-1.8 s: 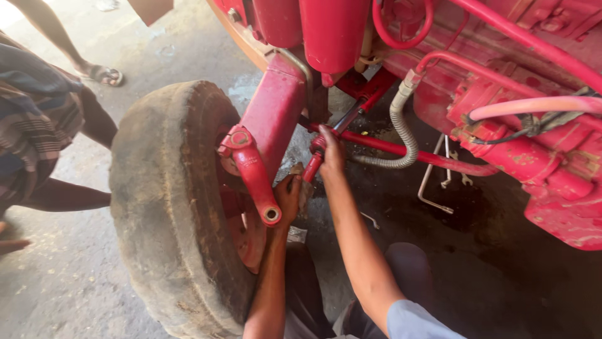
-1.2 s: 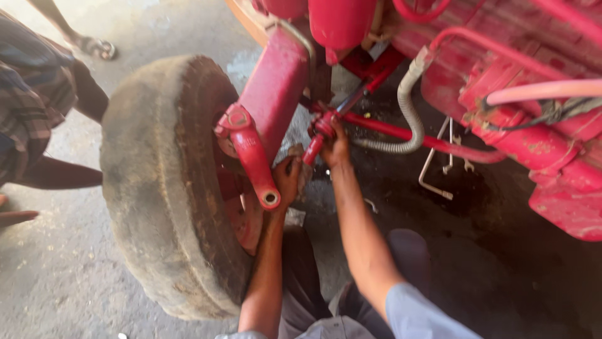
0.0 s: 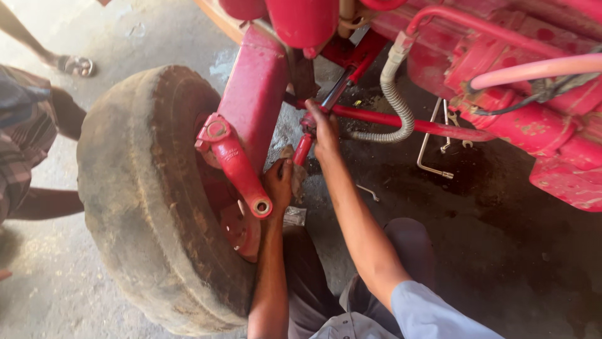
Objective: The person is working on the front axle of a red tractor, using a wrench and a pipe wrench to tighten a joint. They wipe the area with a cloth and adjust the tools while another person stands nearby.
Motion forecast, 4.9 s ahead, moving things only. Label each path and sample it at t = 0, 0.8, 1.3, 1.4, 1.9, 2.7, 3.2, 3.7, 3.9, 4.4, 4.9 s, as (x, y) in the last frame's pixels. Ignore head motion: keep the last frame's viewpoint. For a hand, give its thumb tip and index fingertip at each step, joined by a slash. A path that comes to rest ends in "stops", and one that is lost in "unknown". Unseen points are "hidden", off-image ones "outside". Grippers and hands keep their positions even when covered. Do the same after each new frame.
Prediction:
left hand: (289, 161)/(291, 160) (289, 159)/(296, 163) (285, 161)/(291, 169) (284, 161)/(291, 166) (282, 160)/(289, 162) (288, 161)/(294, 164) stops
right hand: (310, 101)/(314, 102) (319, 101)/(317, 108) (310, 101)/(316, 101) (313, 105)/(315, 100) (313, 103)/(311, 104) (325, 109)/(321, 109) (320, 114)/(318, 113) (316, 110)/(320, 109) (325, 112)/(318, 105) (335, 118)/(322, 106) (324, 110)/(309, 99)

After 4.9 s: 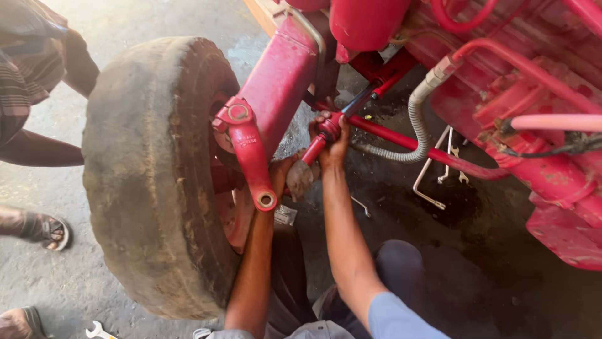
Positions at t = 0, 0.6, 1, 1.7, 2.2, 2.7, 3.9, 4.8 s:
red steering rod with ball joint: (328, 130) (333, 130) (332, 127) (324, 129) (322, 132) (330, 132) (426, 139) (426, 139)
left hand: (295, 159)/(302, 169) (295, 159)/(301, 169) (293, 154)/(299, 170) (292, 158)/(296, 173) (291, 162)/(298, 179) (300, 158)/(303, 168) outside unknown
right hand: (343, 119)/(331, 104) (345, 120)/(334, 104) (352, 118)/(333, 100) (335, 109)/(332, 111) (330, 115)/(328, 115) (340, 118)/(336, 111) unknown

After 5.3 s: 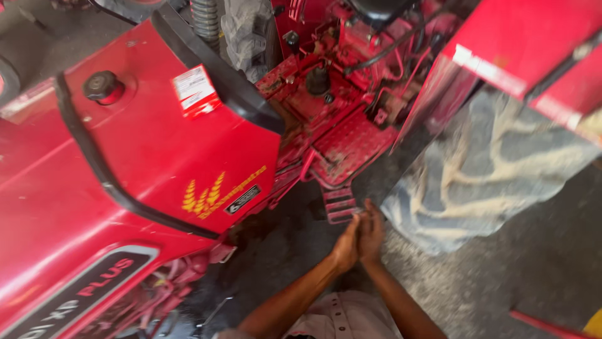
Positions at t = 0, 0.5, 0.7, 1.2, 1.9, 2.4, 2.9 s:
grey cloth rag: (357, 213) (345, 154) (366, 129) (287, 136) (283, 143) (318, 123) (352, 313)
left hand: (353, 218)/(369, 218) (358, 147)/(366, 147) (355, 139)/(363, 139) (293, 134)/(297, 129) (277, 136)/(267, 131) (328, 135)/(310, 130) (362, 310)/(345, 318)
right hand: (365, 214)/(367, 204) (350, 147)/(347, 136) (369, 114)/(364, 107) (285, 117)/(279, 111) (283, 138)/(278, 153) (312, 118)/(301, 122) (365, 280)/(340, 297)

